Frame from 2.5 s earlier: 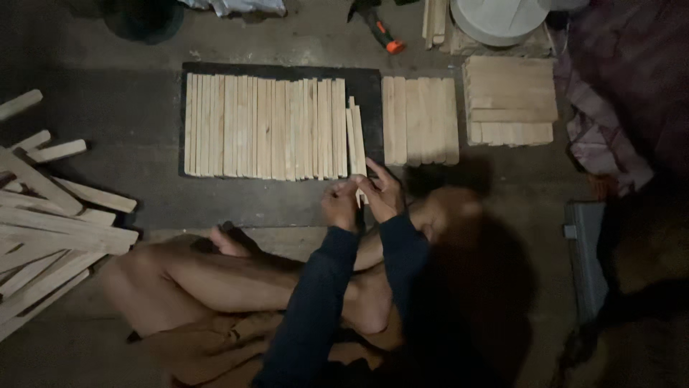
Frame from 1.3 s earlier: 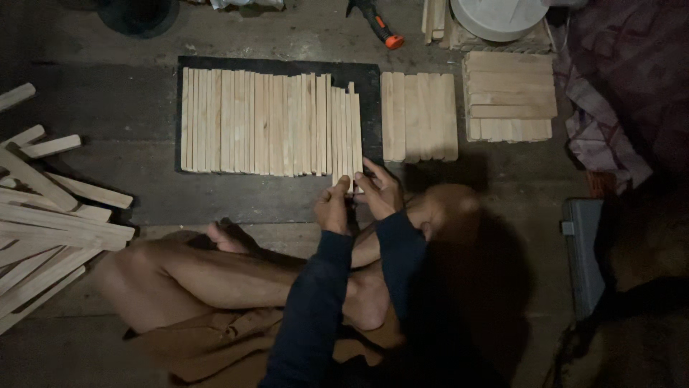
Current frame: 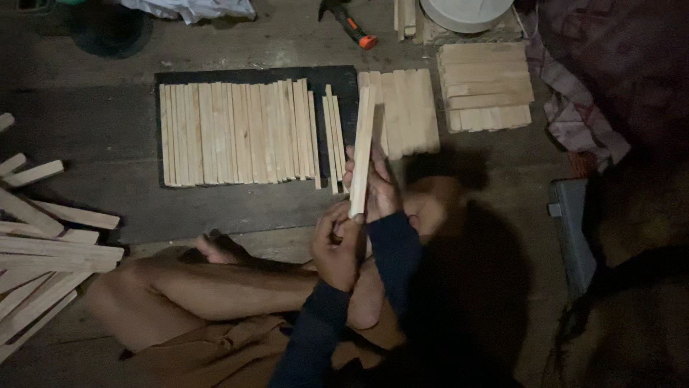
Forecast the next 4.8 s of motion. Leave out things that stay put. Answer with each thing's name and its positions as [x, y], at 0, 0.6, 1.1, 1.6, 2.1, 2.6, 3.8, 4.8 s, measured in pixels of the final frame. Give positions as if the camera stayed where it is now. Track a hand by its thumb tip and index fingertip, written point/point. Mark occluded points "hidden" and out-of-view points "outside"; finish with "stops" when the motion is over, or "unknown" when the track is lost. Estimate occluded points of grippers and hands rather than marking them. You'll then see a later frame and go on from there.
small bunch of wooden slats: [363, 151] [366, 146] [465, 128] [494, 107] [492, 113] [490, 99] stops
small bunch of wooden slats: [335, 140] [335, 140] [335, 140] [335, 140] [335, 140] [335, 140] [333, 126] [340, 129]
left hand: [358, 214]/[349, 207] [359, 211]/[350, 201] [414, 160]/[404, 146] [416, 170]/[415, 165] [412, 176]/[409, 182] [336, 201]/[344, 204] [334, 176]/[335, 190] [346, 160]/[350, 173]
right hand: [367, 163]/[365, 140] [372, 163]/[367, 146] [433, 126]/[452, 121] [477, 92]/[504, 91] [472, 106]/[495, 104] [386, 148]/[386, 140] [343, 161]/[345, 150] [352, 162]/[354, 154]

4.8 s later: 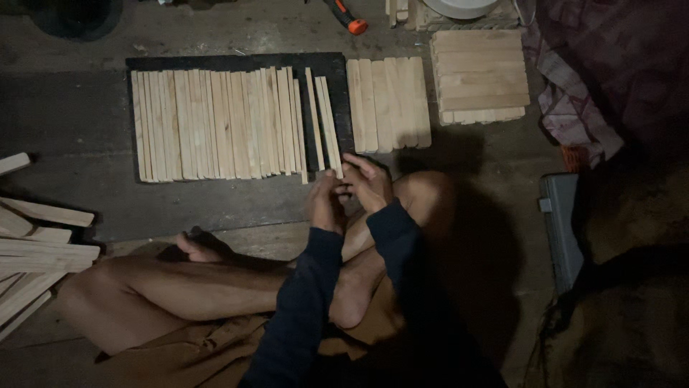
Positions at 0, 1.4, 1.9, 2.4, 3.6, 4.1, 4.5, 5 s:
small bunch of wooden slats: [329, 127] [319, 122] [333, 117] [334, 123] [374, 114] [369, 115] [354, 122] [353, 122]
left hand: [335, 166]/[339, 178] [319, 163]/[325, 177] [317, 187]/[319, 197] [343, 167]/[344, 182] [367, 177]/[353, 172] [366, 178]/[352, 170] [358, 183]/[346, 177] [356, 184]/[346, 178]
right hand: [341, 166]/[343, 158] [324, 165]/[332, 154] [338, 163]/[344, 154] [345, 168]/[347, 159] [367, 155]/[363, 138] [365, 154]/[361, 142] [351, 151]/[357, 141] [357, 153]/[359, 144]

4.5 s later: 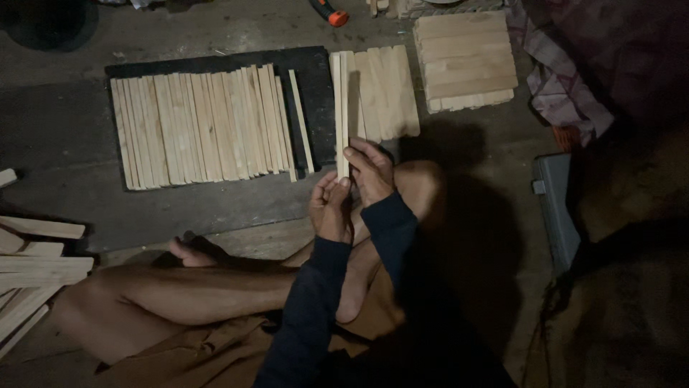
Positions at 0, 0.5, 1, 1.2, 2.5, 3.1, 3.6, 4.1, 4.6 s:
small bunch of wooden slats: [341, 116] [339, 116] [434, 135] [481, 117] [479, 91] [469, 95] [473, 108] stops
pair of wooden slats: [301, 121] [301, 121] [301, 121] [301, 121] [301, 121] [301, 121] [301, 121] [301, 121] [283, 137]
left hand: [348, 179]/[336, 173] [346, 180]/[336, 174] [392, 172]/[393, 151] [434, 126]/[444, 112] [456, 92]/[431, 78] [457, 85]/[423, 84] [432, 163]/[417, 129] [260, 227]/[269, 239] [290, 192]/[290, 199]
right hand: [338, 147]/[344, 136] [344, 148]/[346, 139] [463, 134]/[473, 133] [504, 122]/[508, 123] [538, 67]/[530, 71] [516, 72]/[516, 68] [475, 83]/[491, 62] [334, 147]/[333, 150] [289, 188]/[298, 170]

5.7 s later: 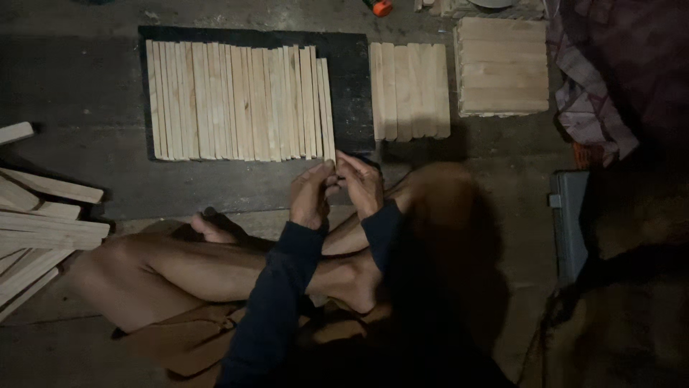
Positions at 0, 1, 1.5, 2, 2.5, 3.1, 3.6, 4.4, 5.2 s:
pair of wooden slats: [325, 111] [554, 46] [547, 60] stops
single wooden slat: hidden hidden hidden [310, 96] [304, 103] [117, 78] [130, 94] [141, 105] [141, 105]
handful of wooden slats: hidden hidden hidden hidden hidden outside outside outside [351, 182]
left hand: [332, 157]/[334, 165] [372, 182]/[364, 167] [334, 161]/[337, 165] [308, 145]/[307, 162] [302, 159]/[299, 175] [153, 142]/[166, 144] [140, 127]/[135, 131] [35, 222]/outside [349, 216]/[341, 173]
right hand: [339, 163]/[336, 152] [548, 77]/[561, 62] [464, 112]/[465, 104] [316, 141]/[327, 128] [333, 141]/[335, 137] [272, 196]/[270, 183] [275, 194]/[272, 184] [282, 196]/[278, 184] [356, 181]/[364, 172]

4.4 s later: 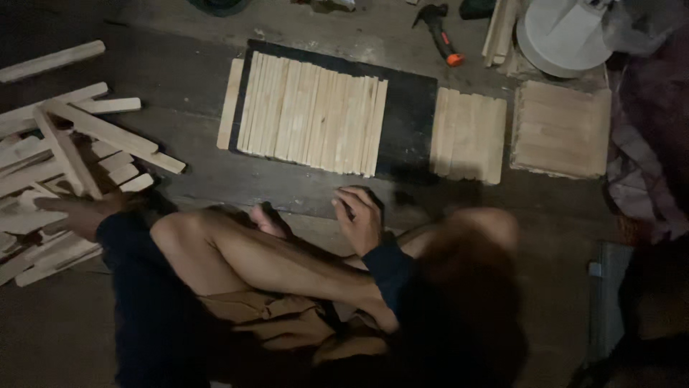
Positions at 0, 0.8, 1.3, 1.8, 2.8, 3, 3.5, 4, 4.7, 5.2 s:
handful of wooden slats: [38, 213] [401, 202] [420, 179] [403, 177] [394, 151] stops
pair of wooden slats: hidden hidden [376, 125] [376, 125] [374, 121] [375, 120] [372, 135] [373, 134] [378, 138] [384, 144]
single wooden slat: hidden hidden [382, 174] [395, 171] [382, 117] stops
left hand: [108, 182]/[32, 204] [395, 232]/[399, 192] [389, 188]/[385, 176] [397, 193]/[394, 180] [369, 159]/[364, 177] [368, 160]/[363, 177] [365, 171]/[364, 186] [370, 175]/[367, 186] [371, 178]/[368, 191] [373, 179]/[376, 197]
right hand: [335, 203]/[334, 191] [407, 202]/[412, 197] [408, 159]/[431, 156] [400, 191]/[410, 176] [379, 124]/[374, 108] [375, 131]/[369, 111] [372, 141]/[367, 122] [373, 139]/[368, 121] [377, 136]/[392, 118] [364, 163]/[378, 151]

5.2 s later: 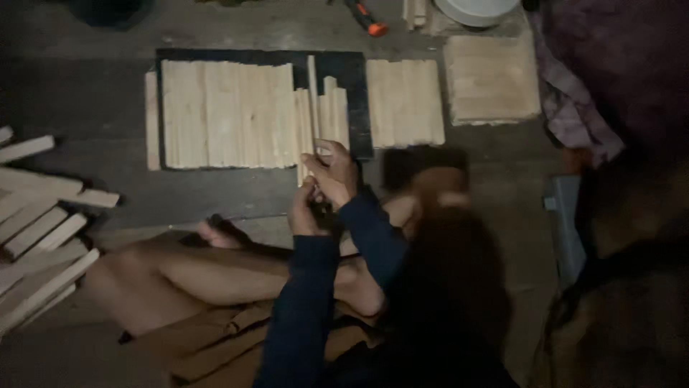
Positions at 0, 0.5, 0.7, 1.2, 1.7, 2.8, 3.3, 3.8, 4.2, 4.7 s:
pair of wooden slats: [305, 136] [433, 65] [461, 78] [468, 82] stops
single wooden slat: [298, 138] [304, 135] [303, 135] [305, 125] [314, 112] [316, 126] [309, 121] [309, 126] [302, 122] [300, 123]
single wooden slat: [314, 105] [314, 105] [314, 105] [314, 105] [311, 109] [312, 120] [302, 124] stops
left hand: [309, 173]/[315, 190] [302, 176]/[317, 183] [295, 176]/[317, 187] [313, 169]/[316, 177] [317, 158]/[310, 147] [317, 181]/[310, 179] [309, 177]/[305, 173] [309, 173]/[306, 175] stops
right hand: [301, 159]/[315, 144] [422, 107]/[438, 94] [459, 98]/[471, 89] [341, 162]/[356, 146] [331, 151]/[335, 134] [319, 158]/[323, 143] [313, 155]/[320, 140] [322, 155]/[323, 150] [315, 166]/[307, 155] [332, 163]/[326, 152]

